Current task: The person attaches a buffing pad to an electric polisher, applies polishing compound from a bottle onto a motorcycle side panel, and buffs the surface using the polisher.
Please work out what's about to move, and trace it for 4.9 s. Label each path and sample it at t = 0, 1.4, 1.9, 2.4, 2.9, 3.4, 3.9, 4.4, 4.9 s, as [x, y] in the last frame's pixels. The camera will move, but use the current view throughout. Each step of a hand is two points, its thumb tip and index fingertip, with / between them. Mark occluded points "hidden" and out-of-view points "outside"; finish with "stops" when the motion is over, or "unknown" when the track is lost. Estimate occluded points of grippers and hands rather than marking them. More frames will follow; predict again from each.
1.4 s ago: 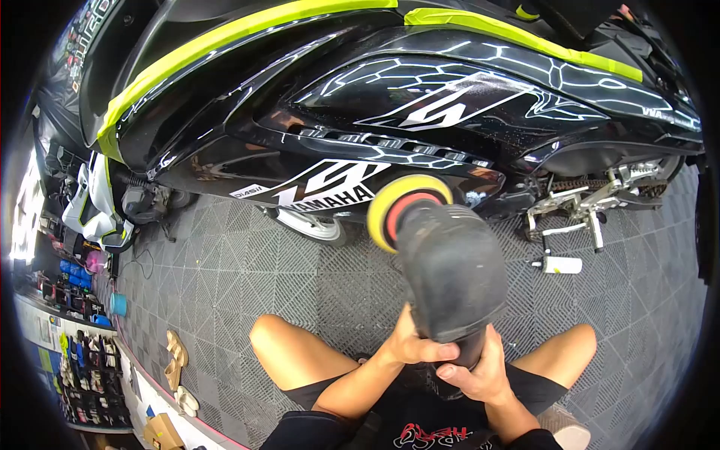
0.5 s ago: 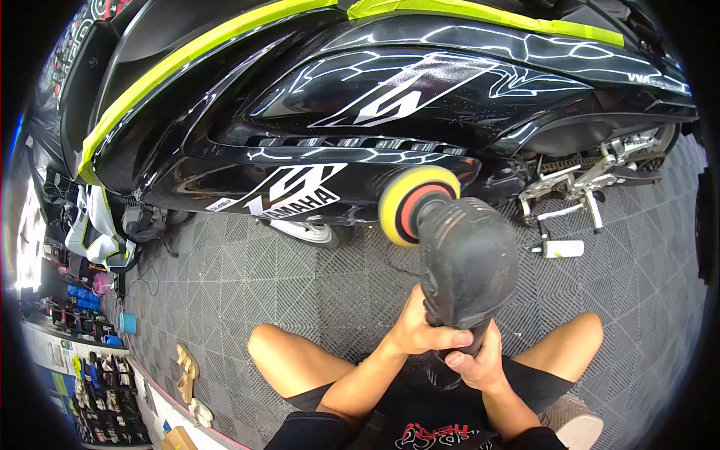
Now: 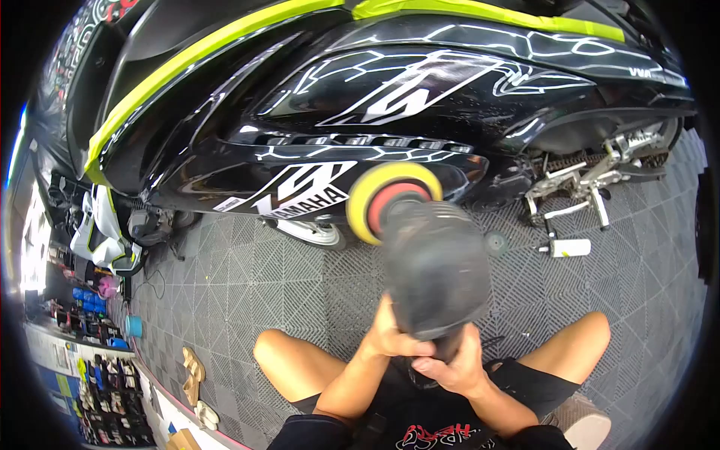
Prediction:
electric polisher with yellow buffing pad: [428, 256] [466, 255] [368, 267] [477, 249] [385, 256] [481, 255] [398, 264] [411, 259] [374, 254]
left hand: [418, 350]/[424, 277] [466, 332]/[469, 281] [372, 361]/[418, 271] [477, 330]/[480, 281] [389, 351]/[404, 267] [467, 336]/[476, 280] [403, 339]/[430, 287] [392, 327]/[412, 272] [381, 303]/[396, 260]
right hand: [412, 365]/[429, 311] [439, 348]/[450, 306] [389, 368]/[419, 289] [455, 348]/[460, 304] [384, 360]/[420, 280] [443, 349]/[453, 296] [392, 332]/[419, 277] [377, 325]/[401, 272] [377, 322]/[401, 267]

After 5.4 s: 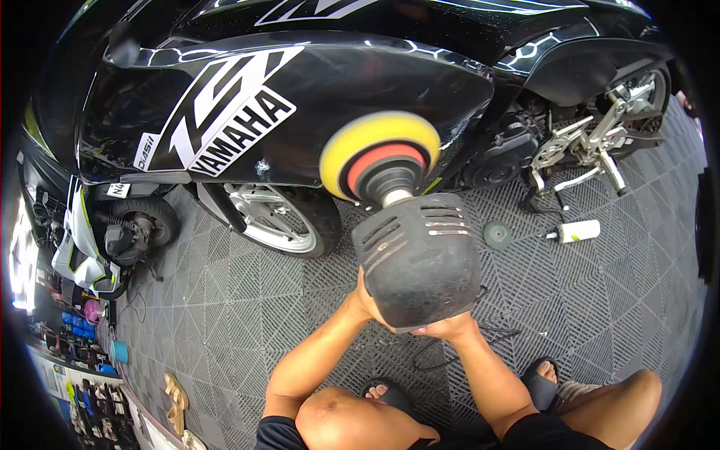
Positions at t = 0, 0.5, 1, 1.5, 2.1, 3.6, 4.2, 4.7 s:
electric polisher with yellow buffing pad: [411, 236] [423, 234] [403, 240] [408, 252] [434, 244] [397, 223] [347, 236] [323, 248]
left hand: [412, 319]/[417, 250] [408, 334]/[419, 252] [398, 324]/[412, 261] [430, 316]/[450, 254] [459, 291]/[471, 227] [424, 326]/[419, 240] [385, 326]/[372, 235] [396, 330]/[386, 240]
right hand: [397, 331]/[421, 255] [388, 338]/[408, 260] [385, 344]/[413, 252] [414, 319]/[435, 246] [455, 289]/[466, 232] [412, 340]/[441, 243] [371, 331]/[385, 250] [376, 325]/[375, 247]

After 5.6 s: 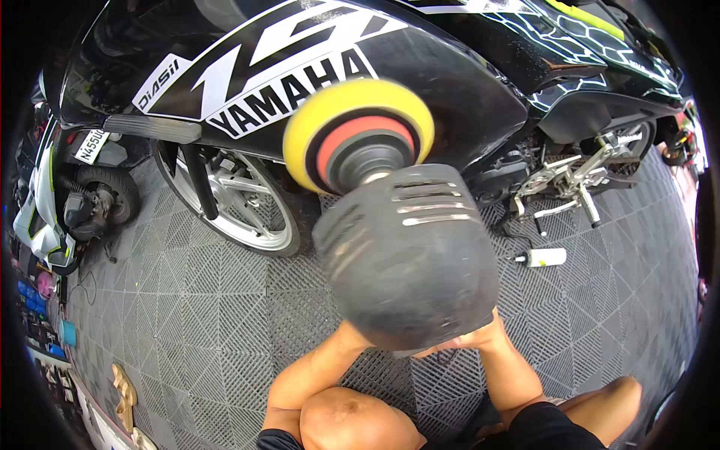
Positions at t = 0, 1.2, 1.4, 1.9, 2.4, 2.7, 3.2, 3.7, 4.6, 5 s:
electric polisher with yellow buffing pad: [399, 227] [414, 254] [410, 243] [379, 243] [411, 257] [394, 259] [421, 262] [425, 261] [449, 250] [466, 246]
left hand: [431, 340]/[421, 257] [430, 334]/[449, 247] [422, 338]/[441, 251] [412, 331]/[417, 243] [428, 328]/[439, 252] [410, 321]/[423, 256] [440, 315]/[454, 250] [454, 308]/[465, 246] [486, 313]/[493, 236] [482, 290]/[482, 241]
right hand: [416, 345]/[437, 249] [436, 312]/[455, 251] [429, 316]/[446, 252] [409, 324]/[432, 243] [434, 322]/[451, 253] [420, 313]/[438, 258] [442, 305]/[457, 257] [451, 308]/[461, 254] [471, 314]/[486, 243] [475, 291]/[484, 238]

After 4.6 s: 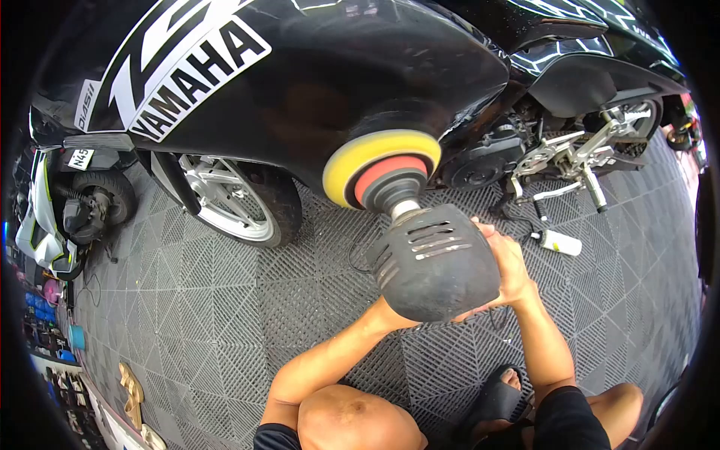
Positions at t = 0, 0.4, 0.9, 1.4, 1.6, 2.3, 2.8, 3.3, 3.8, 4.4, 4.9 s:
electric polisher with yellow buffing pad: [425, 242] [448, 236] [391, 252] [408, 252] [414, 249] [447, 222] [467, 197] [482, 186] [437, 228] [452, 210] [406, 245]
left hand: [467, 318]/[476, 226] [465, 288]/[466, 230] [422, 295]/[428, 235] [450, 302]/[452, 237] [479, 315]/[472, 238] [496, 294]/[477, 229] [519, 292]/[504, 220] [538, 289]/[512, 210] [482, 297]/[462, 224] [492, 288]/[455, 216] [459, 295]/[434, 238]
right hand: [455, 314]/[471, 233] [460, 286]/[471, 226] [424, 289]/[430, 238] [441, 296]/[448, 236] [451, 305]/[459, 235] [450, 293]/[450, 243] [465, 293]/[465, 237] [476, 299]/[477, 224] [449, 300]/[435, 232] [472, 289]/[434, 227] [410, 301]/[409, 241]

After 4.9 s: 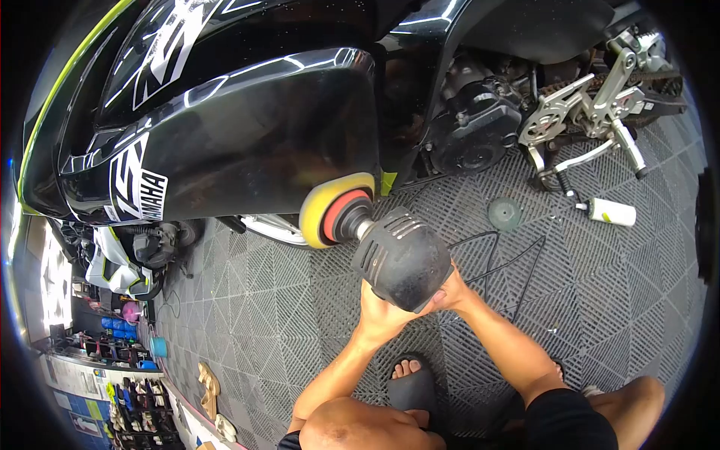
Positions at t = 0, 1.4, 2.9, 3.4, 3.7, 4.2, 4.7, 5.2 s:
electric polisher with yellow buffing pad: [391, 247] [408, 244] [400, 223] [405, 250] [406, 244] [421, 245] [267, 259] [354, 242]
left hand: [440, 299]/[411, 241] [437, 288]/[414, 234] [427, 346]/[402, 232] [432, 351]/[404, 248] [428, 368]/[389, 236] [450, 363]/[414, 238] [290, 436]/[293, 265] [378, 436]/[368, 253]
right hand: [408, 300]/[407, 239] [425, 301]/[412, 238] [411, 348]/[415, 247] [397, 342]/[394, 268] [396, 342]/[389, 274] [402, 347]/[405, 287] [275, 427]/[332, 306] [360, 425]/[406, 300]

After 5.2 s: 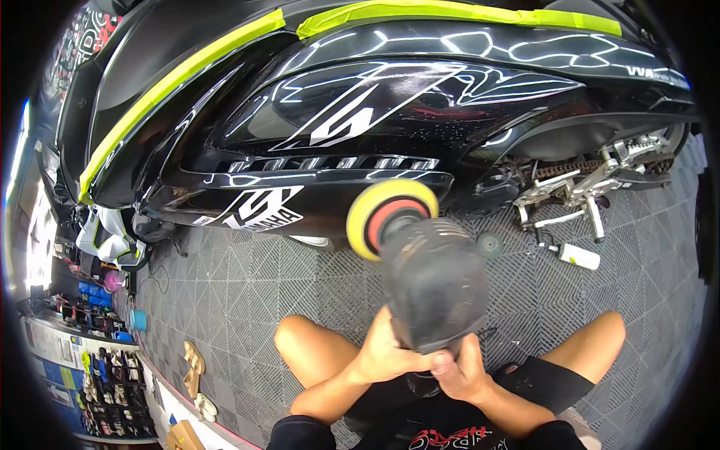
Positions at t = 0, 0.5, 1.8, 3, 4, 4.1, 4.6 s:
electric polisher with yellow buffing pad: [428, 274] [383, 278] [380, 275] [334, 288] [346, 286] [361, 284] [422, 278]
left hand: [445, 361]/[437, 282] [393, 370]/[391, 282] [390, 362]/[392, 291] [368, 354]/[374, 287] [355, 330]/[364, 280] [366, 329]/[376, 279] [391, 331]/[403, 273]
right hand: [426, 365]/[438, 304] [385, 377]/[406, 307] [383, 369]/[405, 308] [349, 359]/[371, 298] [361, 322]/[375, 287] [359, 332]/[384, 283] [382, 329]/[401, 281]

